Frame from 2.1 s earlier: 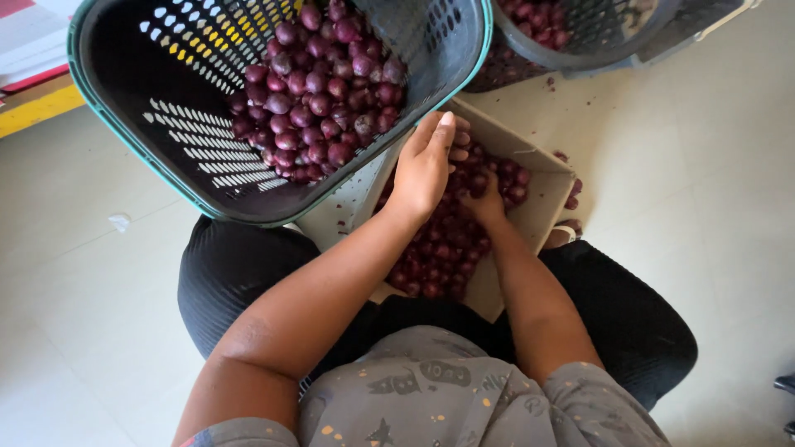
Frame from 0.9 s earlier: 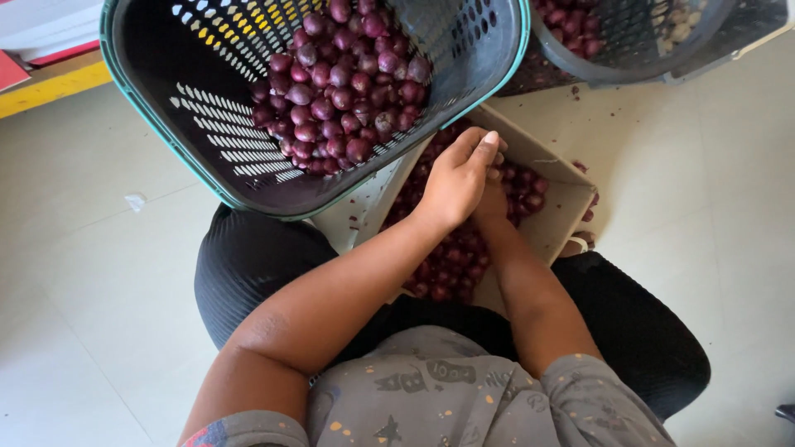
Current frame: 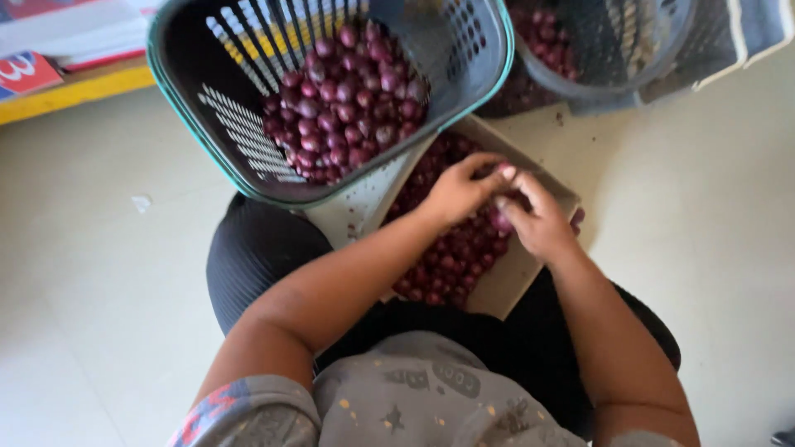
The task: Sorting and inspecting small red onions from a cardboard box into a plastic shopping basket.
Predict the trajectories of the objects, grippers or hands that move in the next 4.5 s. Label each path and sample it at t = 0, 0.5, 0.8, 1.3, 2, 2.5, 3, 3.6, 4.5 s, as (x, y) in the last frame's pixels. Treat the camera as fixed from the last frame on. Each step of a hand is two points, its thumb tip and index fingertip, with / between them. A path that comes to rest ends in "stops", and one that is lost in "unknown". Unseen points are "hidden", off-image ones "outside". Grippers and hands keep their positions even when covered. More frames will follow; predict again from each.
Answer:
small red onion: (499, 173) (505, 189) (498, 181) (491, 181) (483, 191) (502, 207) (509, 192) (518, 192) (416, 100)
pinkish red onion: (502, 220) (546, 210) (545, 199) (537, 191) (515, 181) (489, 172) (469, 146) (371, 41) (371, 41)
left hand: (510, 179)/(506, 171) (497, 172)/(504, 176) (507, 189)/(506, 177) (488, 171)/(496, 172) (507, 218)/(487, 170) (497, 187)/(476, 163) (484, 159)/(472, 141) (496, 179)/(499, 174) (427, 107)/(414, 96)
right hand: (498, 201)/(496, 183) (535, 206)/(525, 193) (511, 209)/(523, 173) (533, 188)/(526, 180) (532, 194)/(517, 161) (493, 217)/(513, 170) (499, 193)/(509, 171) (535, 182)/(510, 179) (543, 165)/(521, 166)

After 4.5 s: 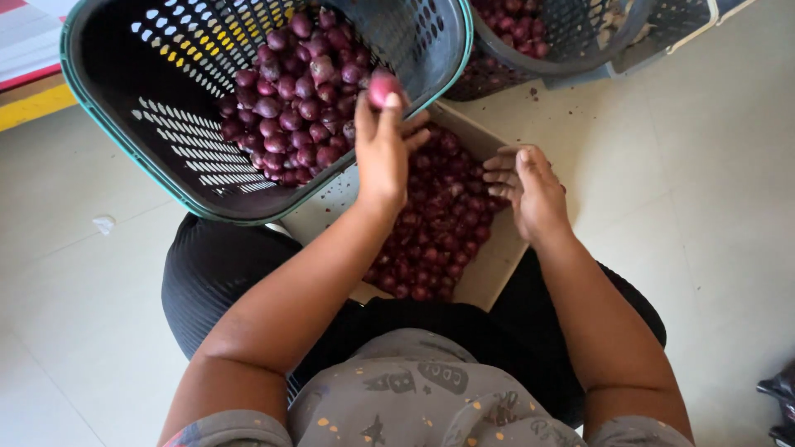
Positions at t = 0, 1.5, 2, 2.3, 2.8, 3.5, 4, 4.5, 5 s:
small red onion: hidden hidden hidden hidden hidden (460, 214) (457, 213) (462, 191) (476, 203)
handful of red onions: hidden hidden hidden hidden hidden (486, 211) (500, 212) (510, 220) (490, 238)
dark red onion: hidden hidden hidden hidden hidden hidden hidden (524, 186) (492, 193)
left hand: (396, 99)/(383, 86) (451, 109)/(454, 106) (461, 112)/(460, 111) (442, 121)/(442, 119) (452, 133)/(450, 133) (472, 187)/(486, 185) (478, 189)/(494, 184) (485, 210)/(486, 180) (508, 227)/(506, 182)
right hand: (526, 151)/(503, 152) (492, 187)/(485, 169) (487, 184)/(478, 167) (483, 191)/(475, 164) (472, 178)/(465, 162) (448, 233)/(485, 185) (474, 235)/(492, 194) (553, 168)/(504, 181) (516, 184)/(481, 181)

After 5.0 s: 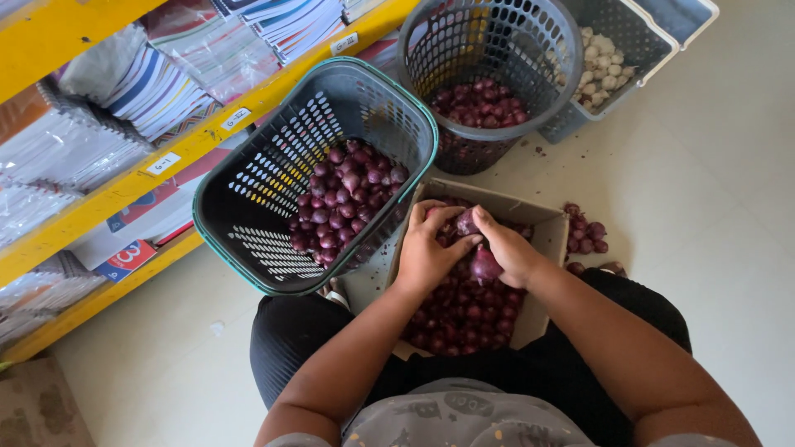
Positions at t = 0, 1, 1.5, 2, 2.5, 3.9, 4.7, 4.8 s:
handful of red onions: (482, 257) (481, 255) (482, 262) (486, 227) (555, 211) hidden hidden hidden
dark red onion: (468, 221) (467, 218) (449, 214) (457, 222) (451, 226) (471, 206) (455, 219) (453, 220)
shiny red onion: hidden hidden hidden hidden hidden hidden (569, 183) (524, 203)
left hand: (478, 241)/(462, 208) (445, 216)/(440, 193) (450, 216)/(448, 204) (459, 220)/(457, 217) (471, 227)/(467, 216) (482, 213)/(475, 206) (467, 210)/(487, 216) (461, 213)/(497, 220)
right hand: (482, 207)/(458, 215) (484, 205)/(456, 220) (460, 232)/(457, 227) (461, 243)/(468, 200) (547, 220)/(546, 205) (542, 258)/(541, 259) (584, 162)/(572, 164) (537, 187)/(527, 182)

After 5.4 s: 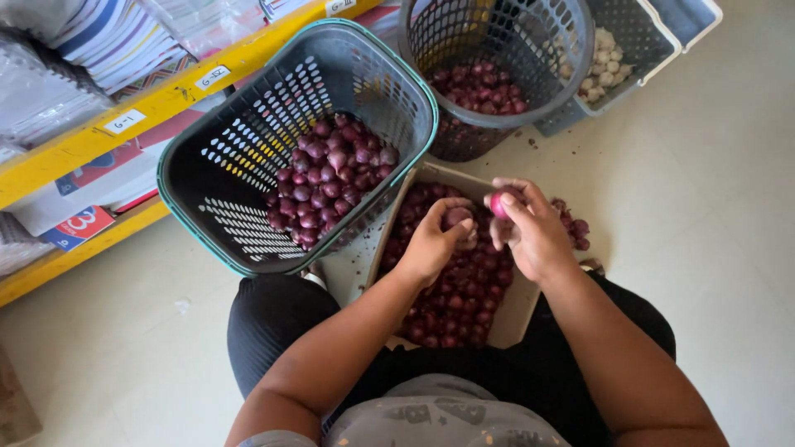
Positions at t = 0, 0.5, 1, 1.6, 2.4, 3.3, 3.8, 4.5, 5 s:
dark red onion: (457, 221) (450, 224) (460, 239) (433, 202) hidden hidden hidden hidden hidden
shiny red onion: (502, 204) (492, 216) (479, 211) (409, 180) hidden hidden hidden hidden hidden
left hand: (472, 222)/(468, 202) (442, 193)/(458, 212) (464, 206)/(472, 201) (423, 170)/(422, 172) (359, 147)/(361, 135) (393, 140)/(401, 138) (402, 144)/(411, 144) stops
right hand: (509, 196)/(499, 186) (493, 224)/(488, 196) (474, 223)/(475, 193) (484, 202)/(486, 200) (461, 231)/(466, 222) (433, 265)/(429, 229) (424, 259)/(422, 227) (426, 252)/(433, 229) (429, 240)/(438, 217)

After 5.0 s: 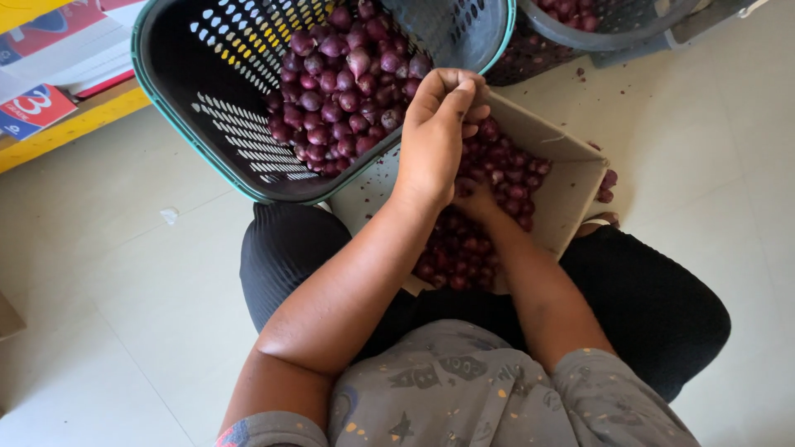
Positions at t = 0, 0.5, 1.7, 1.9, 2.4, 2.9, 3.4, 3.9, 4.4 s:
small red onion: hidden hidden hidden hidden (517, 165) (539, 155) (511, 178) (490, 186) (390, 41)
handful of red onions: hidden hidden hidden hidden (523, 188) (559, 185) (554, 201) stops
left hand: (466, 83)/(477, 85) (473, 85)/(483, 88) (486, 119)/(496, 122) (490, 126)/(499, 129) (507, 169)/(517, 177) (500, 186)/(498, 182) (520, 191)/(516, 187) (500, 166)/(499, 183) (411, 79)/(389, 65)
right hand: (442, 196)/(455, 169) (442, 214)/(446, 188) (463, 258)/(461, 247) (457, 249)/(465, 231) (504, 199)/(507, 180) (532, 195)/(522, 173) (543, 191)/(528, 179) (537, 199)/(521, 171) (551, 189)/(535, 167)

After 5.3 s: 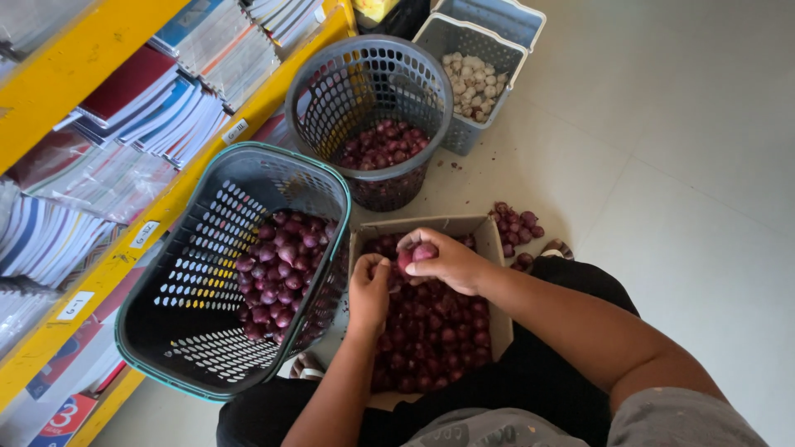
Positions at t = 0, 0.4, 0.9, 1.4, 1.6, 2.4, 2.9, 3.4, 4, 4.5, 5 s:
handful of red onions: (417, 256) (417, 255) (412, 258) (398, 262) (395, 266) (352, 268) (283, 261) hidden hidden hidden hidden
left hand: (386, 259)/(389, 261) (395, 258)/(399, 257) (398, 262)/(400, 259) (380, 251)/(393, 255) (384, 255)/(399, 254) (326, 251)/(350, 250) (267, 265)/(260, 256) (386, 264)/(385, 261) (397, 314)/(408, 299) (395, 319)/(399, 301) (403, 328)/(396, 296)
right hand: (409, 265)/(401, 246) (404, 262)/(407, 255) (405, 273)/(407, 260) (407, 278)/(397, 250) (403, 273)/(400, 247) (421, 269)/(396, 245) (421, 298)/(406, 274) (421, 261)/(408, 250) (425, 255)/(416, 236) (434, 272)/(423, 252) (433, 272)/(425, 253)

